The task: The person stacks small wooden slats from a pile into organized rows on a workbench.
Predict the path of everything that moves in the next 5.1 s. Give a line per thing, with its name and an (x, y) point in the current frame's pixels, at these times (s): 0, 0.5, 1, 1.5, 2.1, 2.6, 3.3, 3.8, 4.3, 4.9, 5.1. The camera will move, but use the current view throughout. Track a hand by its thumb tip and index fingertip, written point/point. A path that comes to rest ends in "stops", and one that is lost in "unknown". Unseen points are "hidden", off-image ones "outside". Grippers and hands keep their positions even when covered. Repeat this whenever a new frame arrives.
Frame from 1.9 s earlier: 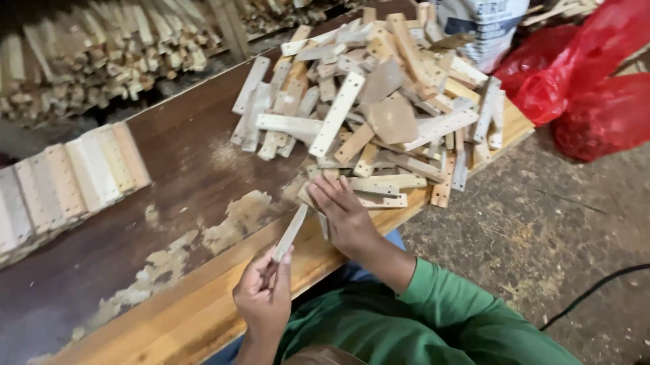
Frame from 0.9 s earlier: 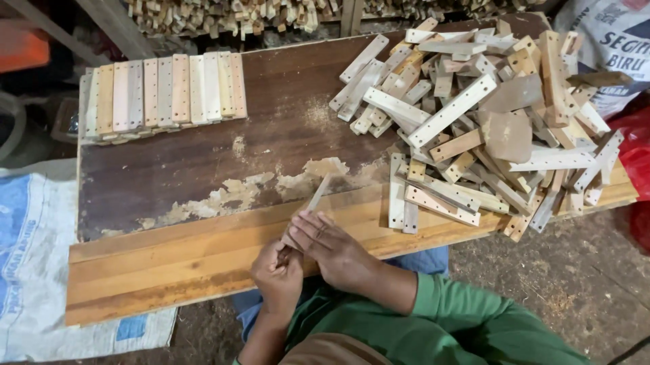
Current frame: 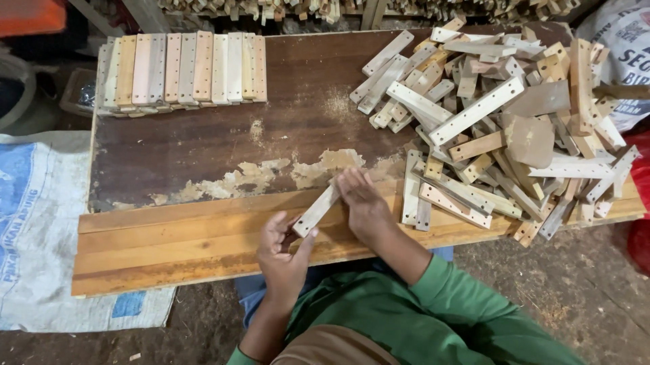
pale drilled wooden slat: (320, 207) (328, 202) (268, 138) (213, 61) (219, 67) stops
cream drilled wooden slat: (418, 104) (418, 104) (418, 104) (418, 104) (418, 104) (406, 112) (333, 205) (329, 206) (330, 207) (333, 205) (330, 213)
folded brown sandpaper: (345, 180) (320, 207) (317, 113) (227, 60) (357, 114) (427, 191) (321, 221) (332, 197) (346, 176) (319, 224) (345, 186)
left hand: (313, 235)/(287, 213) (316, 238)/(282, 210) (272, 178)/(254, 174) (228, 93)/(209, 91) (351, 89)/(350, 87) (395, 129)/(397, 107) (319, 231)/(309, 223) (322, 237)/(288, 216) stops
right hand: (361, 191)/(343, 172) (327, 229)/(307, 205) (326, 128)/(315, 103) (231, 72)/(221, 54) (364, 118)/(372, 109) (428, 192)/(430, 177) (329, 234)/(306, 220) (345, 211)/(325, 195) (355, 184)/(333, 170) (330, 240)/(305, 222) (353, 206)/(333, 187)

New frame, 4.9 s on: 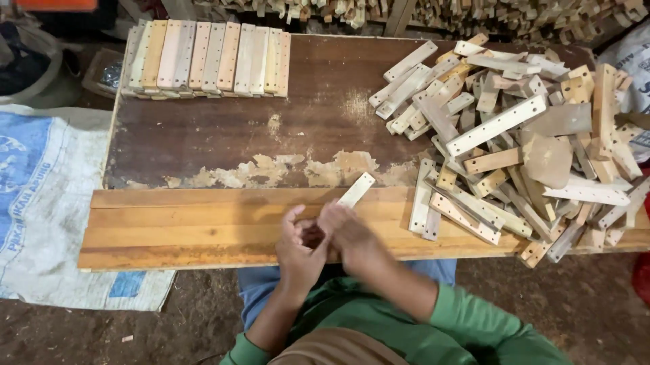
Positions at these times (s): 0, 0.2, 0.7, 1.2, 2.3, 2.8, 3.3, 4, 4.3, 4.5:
folded brown sandpaper: (331, 218) (358, 183) (357, 175) (359, 178) (369, 173) (361, 182) (340, 206) (333, 227) (356, 196) (345, 208)
left hand: (332, 233)/(303, 208) (335, 235)/(300, 207) (335, 235)/(299, 205) (333, 231)/(298, 203) (327, 225)/(319, 215) (328, 230)/(323, 221) (328, 233)/(323, 222) (328, 234)/(302, 215) stops
right hand: (341, 235)/(318, 215) (364, 204)/(346, 183) (366, 190)/(347, 171) (365, 198)/(344, 176) (376, 181)/(358, 167) (374, 207)/(351, 178) (353, 206)/(345, 204) (335, 243)/(316, 225) (361, 214)/(345, 196) (351, 216)/(333, 201)

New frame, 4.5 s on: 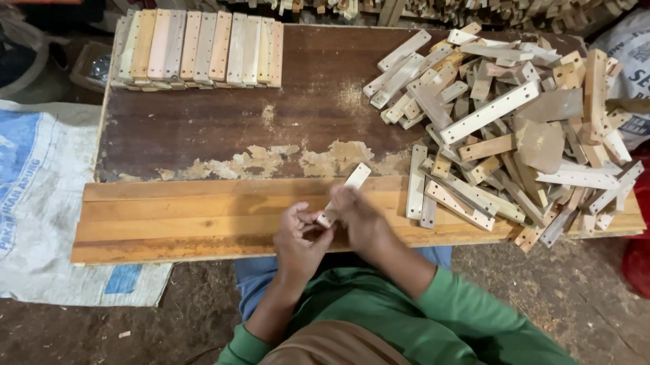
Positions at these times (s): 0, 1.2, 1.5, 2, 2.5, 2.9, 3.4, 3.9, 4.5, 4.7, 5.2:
cream drilled wooden slat: (344, 195) (346, 195) (345, 195) (291, 123) (250, 43) (253, 44) stops
yellowish-white drilled wooden slat: (404, 102) (404, 102) (404, 102) (404, 102) (404, 102) (404, 102) (404, 102) (413, 99) (342, 190) (334, 196) (336, 193)
folded brown sandpaper: (342, 199) (346, 192) (324, 222) (347, 115) (257, 58) (253, 66) (375, 104) (415, 162) (351, 194) (350, 187) (322, 212)
left hand: (331, 230)/(303, 206) (330, 226)/(313, 213) (322, 226)/(307, 213) (281, 157)/(264, 146) (256, 71)/(243, 79) (245, 76)/(236, 84) (340, 108)/(343, 102) (398, 128)/(392, 113) (331, 216)/(315, 202) (323, 222)/(306, 206) (320, 227)/(291, 206)
right hand: (348, 206)/(330, 192) (349, 205)/(332, 193) (328, 229)/(311, 213) (345, 122)/(340, 97) (257, 62)/(243, 44) (259, 71)/(244, 56) (377, 107)/(381, 102) (409, 167)/(429, 147) (352, 195)/(344, 184) (343, 198)/(333, 186) (334, 218)/(315, 205)

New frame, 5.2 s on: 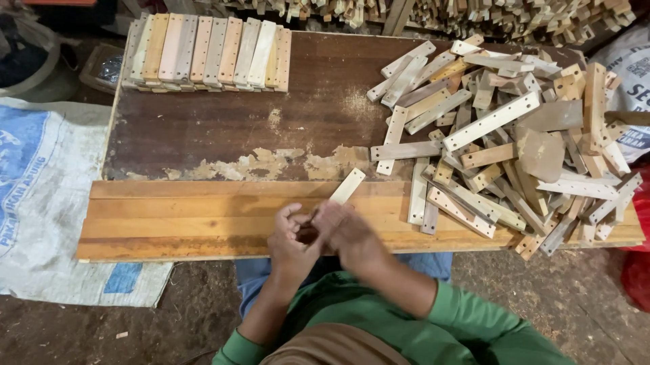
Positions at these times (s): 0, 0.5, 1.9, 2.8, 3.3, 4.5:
folded brown sandpaper: (326, 216) (323, 217) (362, 177) (353, 187) (355, 173) (323, 217)
left hand: (323, 231)/(296, 209) (322, 235)/(296, 209) (325, 234)/(297, 207) (324, 232)/(297, 205) (322, 218)/(315, 215) (320, 231)/(314, 231)
right hand: (338, 222)/(320, 209) (333, 228)/(315, 214) (368, 192)/(350, 176) (353, 200)/(335, 182) (362, 184)/(347, 166) (343, 226)/(314, 211)

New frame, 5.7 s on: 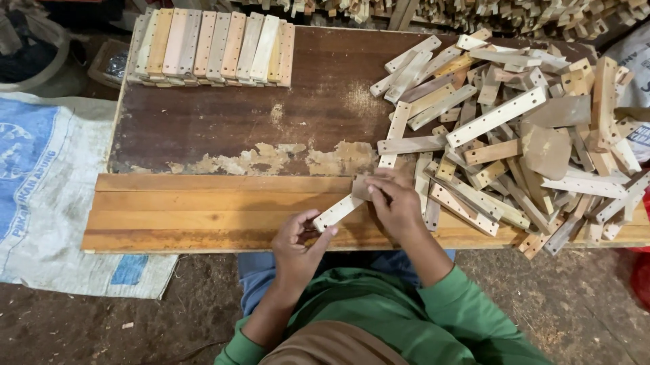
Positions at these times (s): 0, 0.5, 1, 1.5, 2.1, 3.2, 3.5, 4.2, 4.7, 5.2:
yellowish-white drilled wooden slat: (341, 209) (343, 205) (344, 203) (343, 204) (340, 204) (343, 199) (341, 198) (340, 201) (335, 196) (343, 202)
folded brown sandpaper: (366, 188) (342, 212) (328, 223) (341, 209) (363, 175) (337, 212) (330, 213) (362, 172) (362, 172) (351, 188)
left hand: (334, 229)/(317, 213) (329, 226)/(315, 215) (333, 226)/(318, 220) (328, 225)/(304, 214) (335, 229)/(305, 212) (327, 228)/(305, 210) (328, 224)/(305, 210) (335, 226)/(304, 207) (325, 212)/(311, 211) (333, 224)/(323, 225)
right hand: (369, 188)/(366, 176) (345, 222)/(334, 208) (343, 231)/(318, 215) (352, 222)/(333, 203) (363, 194)/(350, 175) (352, 228)/(330, 210) (345, 227)/(327, 207) (368, 189)/(353, 169) (368, 183)/(355, 168) (362, 202)/(339, 182)

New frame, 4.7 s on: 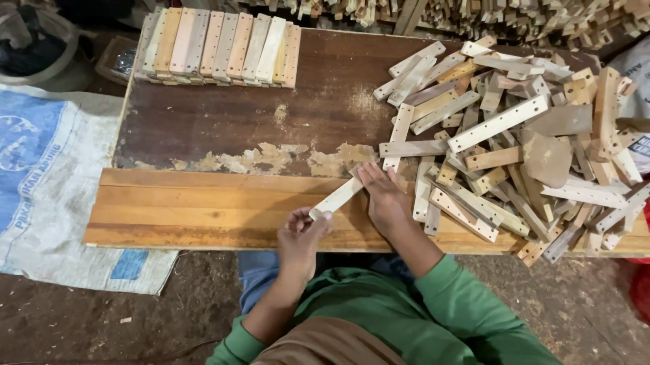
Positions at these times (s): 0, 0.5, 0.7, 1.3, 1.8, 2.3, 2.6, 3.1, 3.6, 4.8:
yellowish-white drilled wooden slat: (338, 198) (346, 204) (346, 202) (230, 155) (140, 118) (130, 112) stops
greyish-brown drilled wooden slat: (413, 148) (413, 148) (413, 148) (413, 148) (413, 148) (413, 148) (413, 148) (404, 150) (345, 202) (346, 200)
folded brown sandpaper: (366, 174) (355, 190) (350, 189) (296, 146) (159, 135) (171, 159) (326, 157) (437, 190) (365, 192) (370, 179)
left hand: (328, 213)/(314, 212) (336, 226)/(326, 226) (334, 229)/(324, 230) (217, 188)/(212, 188) (148, 141)/(124, 141) (138, 141)/(113, 138) (255, 136)/(250, 138) (385, 172)/(379, 156) (333, 225)/(321, 204) (337, 223)/(323, 205)
right hand: (371, 186)/(359, 170) (365, 205)/(343, 184) (354, 198)/(334, 200) (302, 160)/(286, 137) (189, 143)/(156, 129) (197, 167)/(169, 154) (334, 168)/(326, 165) (433, 193)/(446, 188) (354, 207)/(348, 191) (376, 193)/(358, 170)

